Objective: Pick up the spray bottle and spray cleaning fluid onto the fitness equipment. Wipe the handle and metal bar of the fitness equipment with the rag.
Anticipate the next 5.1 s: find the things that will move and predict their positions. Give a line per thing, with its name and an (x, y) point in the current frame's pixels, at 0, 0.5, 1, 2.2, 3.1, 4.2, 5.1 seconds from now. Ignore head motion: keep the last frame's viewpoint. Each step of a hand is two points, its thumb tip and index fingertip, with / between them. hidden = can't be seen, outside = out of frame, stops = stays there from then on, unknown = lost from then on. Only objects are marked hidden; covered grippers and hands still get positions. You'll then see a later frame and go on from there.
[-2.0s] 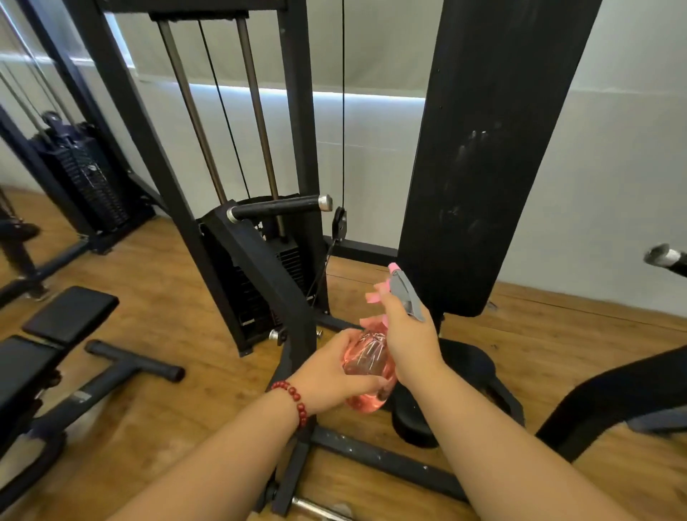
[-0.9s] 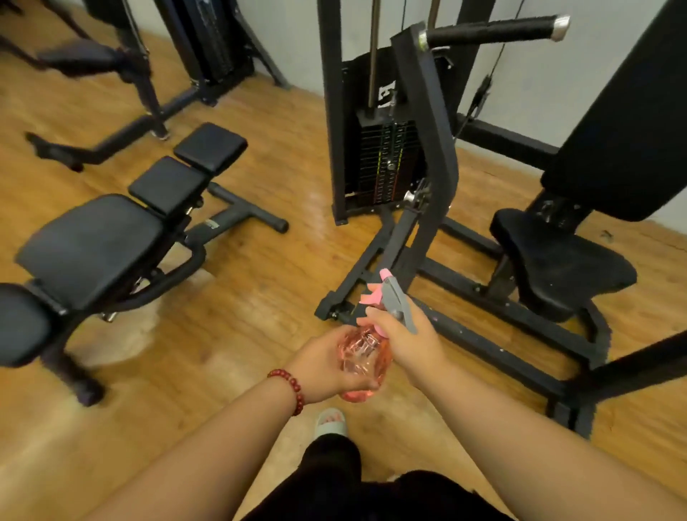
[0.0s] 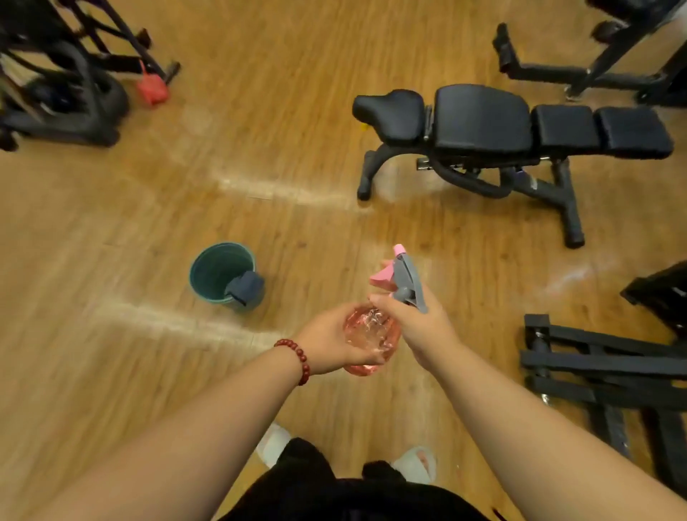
pink spray bottle with gray trigger head: (379, 321) (195, 297) (134, 217) (92, 133) (228, 199) (249, 235) (249, 235)
left hand: (381, 360)/(375, 308) (188, 326)/(188, 287) (135, 230)/(129, 211) (64, 134)/(87, 111) (212, 186)/(227, 184) (222, 203)/(231, 204) (211, 223)/(220, 228)
right hand: (370, 301)/(375, 279) (163, 282)/(176, 250) (100, 191)/(94, 167) (71, 110)/(78, 93) (219, 178)/(234, 178) (235, 219)/(247, 229) (218, 244)/(221, 249)

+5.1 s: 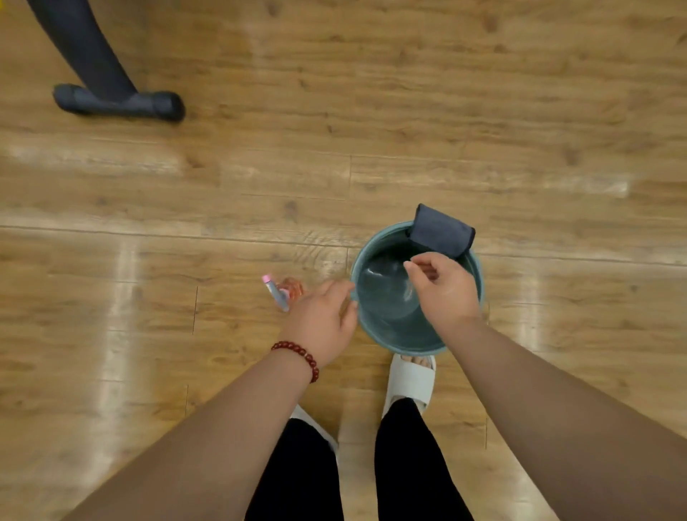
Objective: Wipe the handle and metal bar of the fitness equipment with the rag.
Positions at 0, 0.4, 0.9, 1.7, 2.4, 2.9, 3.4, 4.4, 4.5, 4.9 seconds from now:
dark gray and purple rag: (441, 231) (426, 228) (423, 227) (566, 201) hidden hidden hidden hidden hidden hidden
left hand: (353, 296)/(355, 277) (379, 244)/(372, 225) (382, 247)/(374, 227) (557, 242)/(543, 180) unknown
right hand: (409, 260)/(408, 259) (421, 240)/(429, 215) (435, 233)/(434, 217) outside/(645, 198) unknown

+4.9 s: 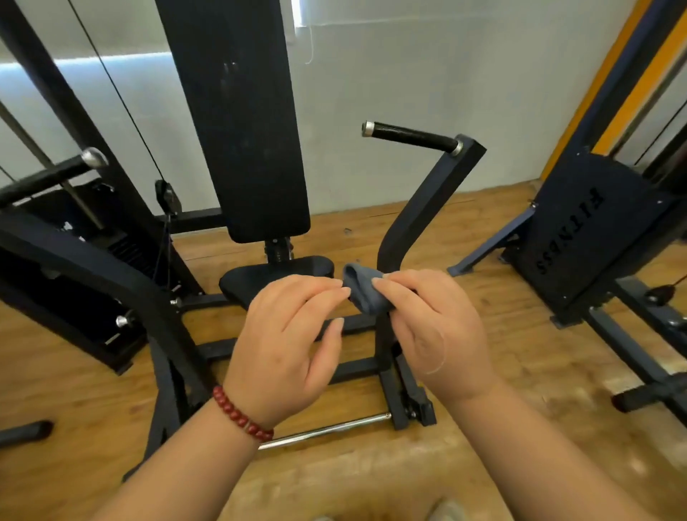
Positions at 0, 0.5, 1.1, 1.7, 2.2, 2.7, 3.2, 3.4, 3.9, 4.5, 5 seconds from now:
dark gray and purple rag: (366, 289) (427, 176) (419, 110) (384, 98) (393, 121) (392, 120) (395, 122) (415, 121) (410, 126) (406, 124) (421, 127)
left hand: (339, 315)/(345, 284) (405, 192)/(402, 173) (388, 130)/(384, 122) (357, 114)/(357, 107) (367, 114)/(364, 109) (366, 119)/(366, 106) (367, 120)/(365, 104) (367, 120)/(365, 104) (366, 120)/(363, 108) (381, 123)/(369, 123) (388, 121)/(386, 120)
right hand: (400, 289)/(383, 272) (449, 178)/(437, 164) (427, 113)/(416, 99) (393, 101)/(382, 85) (386, 114)/(379, 111) (376, 114)/(367, 115) (375, 114)/(366, 118) (401, 118)/(392, 116) (396, 118)/(396, 128) (391, 116)/(389, 125) (403, 122)/(399, 125)

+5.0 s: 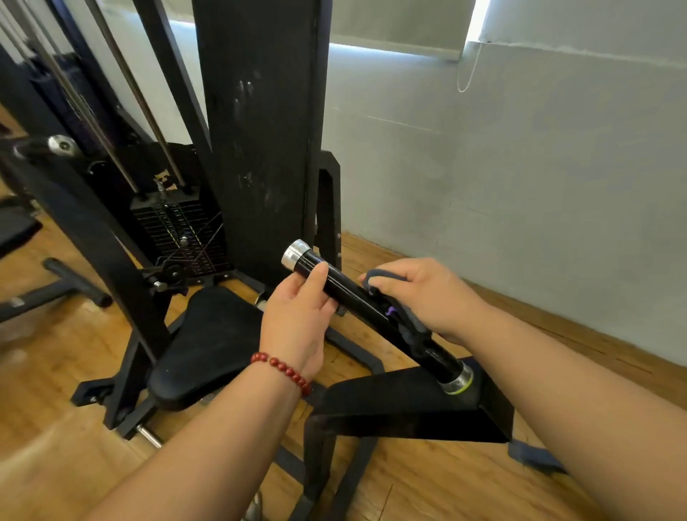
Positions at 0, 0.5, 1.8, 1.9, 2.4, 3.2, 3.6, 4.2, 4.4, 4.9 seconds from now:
dark gray and purple rag: (399, 306) (436, 331) (348, 287) (302, 259) (269, 248) (232, 245) (282, 258) (299, 256) stops
left hand: (328, 268)/(332, 263) (382, 314)/(359, 280) (290, 255)/(300, 241) (283, 254)/(299, 242) (261, 239)/(288, 241) (221, 196)/(229, 210) (280, 219)/(305, 230) (293, 223)/(313, 235) (290, 231)/(313, 235) (295, 213)/(315, 224)
right hand: (370, 279)/(355, 282) (399, 307)/(386, 315) (338, 288)/(332, 248) (302, 267)/(300, 237) (275, 263)/(272, 225) (278, 218)/(272, 215) (308, 248)/(311, 265) (309, 251)/(319, 261) (311, 251)/(318, 261) (320, 264)/(330, 254)

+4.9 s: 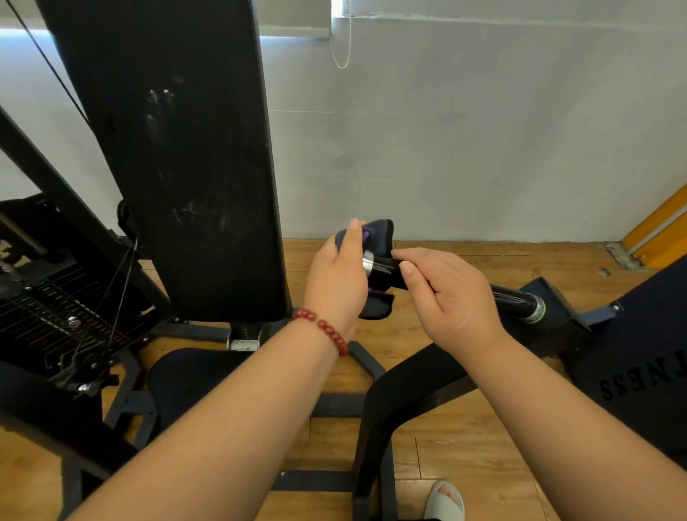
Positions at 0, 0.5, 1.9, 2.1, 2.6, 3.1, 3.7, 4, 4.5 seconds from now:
dark gray and purple rag: (375, 266) (393, 251) (428, 294) (395, 277) (446, 290) (467, 290) (474, 325) (472, 310) (460, 306)
left hand: (355, 218)/(373, 223) (377, 183)/(393, 184) (370, 240)/(395, 243) (370, 242)/(394, 244) (395, 249)/(405, 264) (393, 248)/(405, 260) (395, 249)/(405, 261) (401, 260)/(417, 260) (400, 263)/(424, 264)
right hand: (408, 259)/(393, 248) (378, 222)/(366, 199) (457, 264)/(448, 257) (401, 261)/(408, 251) (465, 270)/(459, 264) (491, 278)/(484, 271) (515, 322)/(525, 311) (496, 313)/(499, 305) (524, 300)/(500, 290)

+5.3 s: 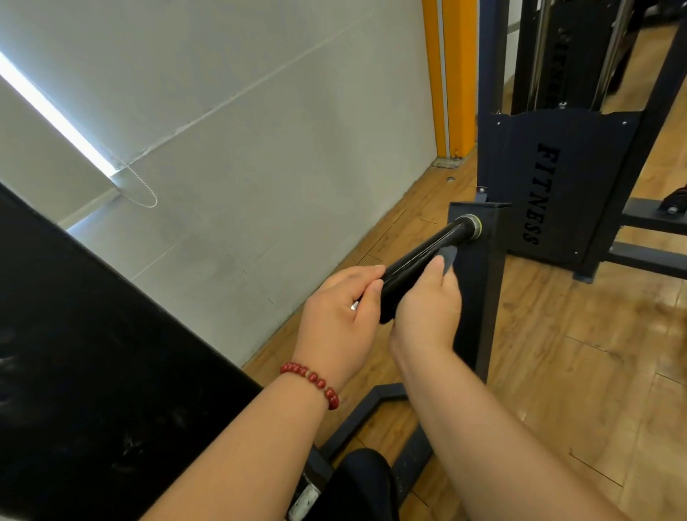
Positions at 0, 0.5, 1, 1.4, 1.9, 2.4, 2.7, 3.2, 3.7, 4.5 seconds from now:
dark gray and purple rag: (421, 275) (413, 284) (398, 298) (446, 292) (505, 182) (473, 208) (493, 225) (500, 208) (511, 209) (489, 244)
left hand: (372, 281)/(384, 265) (372, 282)/(386, 262) (368, 284)/(386, 256) (374, 282)/(384, 255) (449, 222)/(431, 237) (457, 222)/(433, 229) (457, 223)/(432, 228) (456, 224)/(431, 226) (458, 225)/(434, 224) (452, 233)/(431, 225)
right hand: (440, 256)/(436, 246) (429, 265)/(419, 247) (400, 288)/(383, 276) (459, 254)/(455, 242) (498, 180)/(488, 164) (482, 216)/(468, 203) (510, 230)/(488, 217) (509, 223)/(505, 196) (515, 220)/(516, 195) (495, 256)/(497, 226)

